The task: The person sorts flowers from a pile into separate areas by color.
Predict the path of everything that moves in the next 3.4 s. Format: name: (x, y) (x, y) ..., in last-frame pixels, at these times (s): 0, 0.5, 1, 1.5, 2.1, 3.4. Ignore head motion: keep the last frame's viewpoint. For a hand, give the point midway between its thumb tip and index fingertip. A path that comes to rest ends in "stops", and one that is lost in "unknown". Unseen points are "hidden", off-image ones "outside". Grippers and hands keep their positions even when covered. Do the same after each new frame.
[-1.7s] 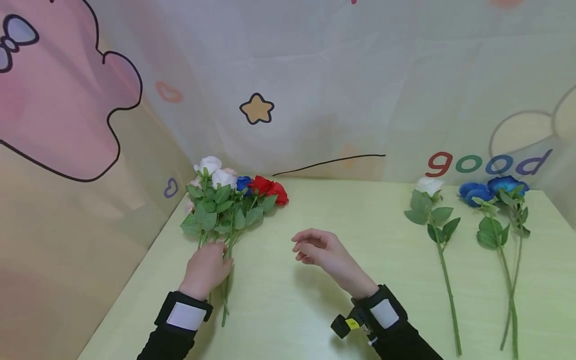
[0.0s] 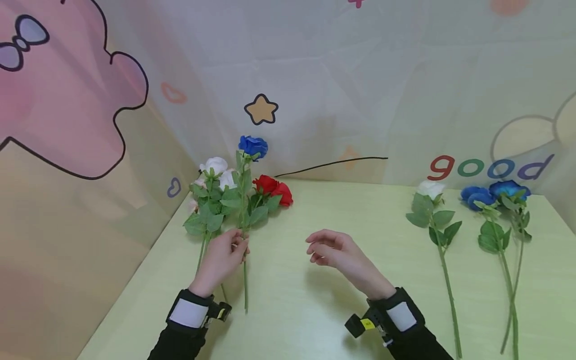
blue rose: (245, 204) (289, 183) (320, 177) (326, 183) (330, 191) (413, 205)
left hand: (256, 236) (302, 220) (333, 218) (339, 223) (341, 224) (328, 231)
right hand: (312, 239) (347, 239) (347, 241) (335, 253) (334, 261) (408, 271)

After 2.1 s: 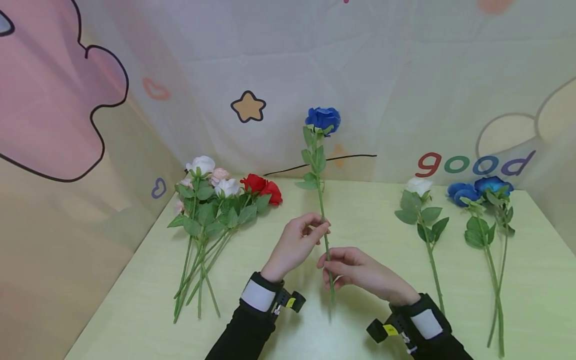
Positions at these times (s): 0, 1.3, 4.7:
blue rose: (320, 190) (401, 202) (486, 235)
left hand: (331, 223) (318, 231) (346, 252)
right hand: (324, 261) (398, 268) (496, 261)

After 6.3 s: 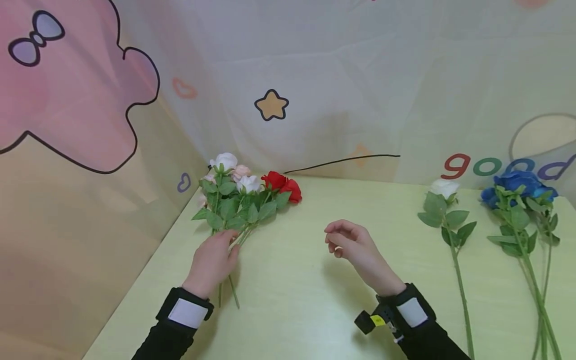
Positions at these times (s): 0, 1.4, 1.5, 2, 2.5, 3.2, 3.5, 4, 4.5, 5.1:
red rose: (253, 215) (251, 215) (252, 216) (253, 207) (243, 182) (277, 183) (302, 185) (347, 203) (366, 222) (375, 235)
left hand: (246, 237) (245, 247) (244, 246) (245, 238) (249, 222) (287, 220) (312, 221) (349, 230) (369, 247) (378, 260)
right hand: (328, 229) (314, 233) (315, 233) (316, 232) (318, 231) (346, 229) (361, 231) (387, 231) (404, 226) (407, 228)

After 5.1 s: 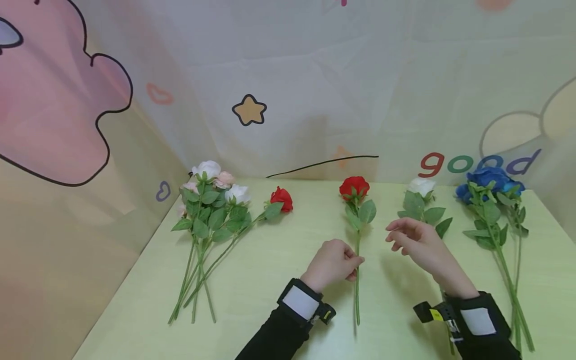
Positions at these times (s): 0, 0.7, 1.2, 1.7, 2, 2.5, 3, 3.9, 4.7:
left hand: (361, 260) (355, 253) (341, 250) (337, 246) (335, 244) (335, 241) (332, 238) (312, 236) (254, 238)
right hand: (386, 227) (385, 227) (356, 254) (354, 259) (356, 258) (356, 254) (356, 242) (342, 235) (311, 232)

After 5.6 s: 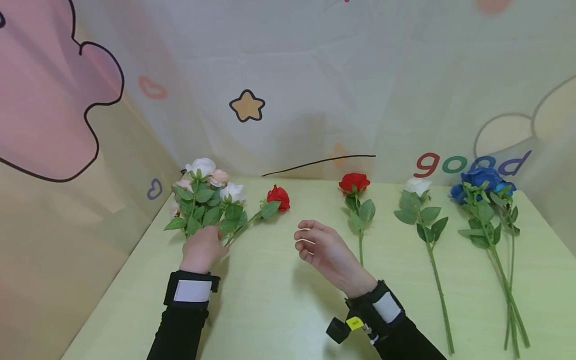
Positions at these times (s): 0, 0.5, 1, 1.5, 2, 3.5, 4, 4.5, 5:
red rose: (243, 227) (243, 227) (244, 227) (242, 219) (244, 207) (266, 198) (275, 201) (270, 203) (276, 213)
left hand: (232, 240) (230, 249) (230, 248) (236, 242) (240, 233) (274, 227) (286, 230) (288, 229) (290, 228)
right hand: (303, 227) (299, 231) (296, 234) (296, 234) (300, 231) (295, 239) (284, 253) (285, 257) (287, 258)

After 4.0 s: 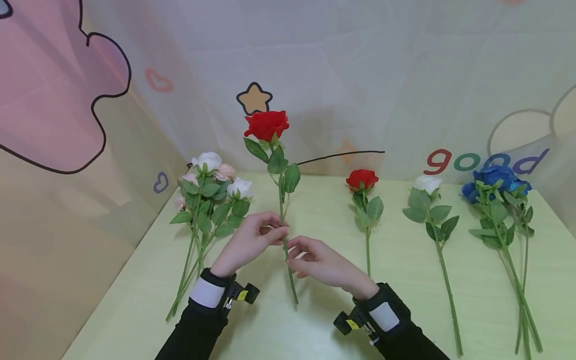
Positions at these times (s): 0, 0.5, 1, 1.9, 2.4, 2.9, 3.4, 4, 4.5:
red rose: (282, 197) (277, 199) (282, 209) (316, 202) (348, 201) (363, 203) (363, 223) (364, 225) (359, 226)
right hand: (290, 250) (291, 254) (293, 255) (317, 241) (346, 234) (361, 238) (363, 245) (369, 247) (368, 242)

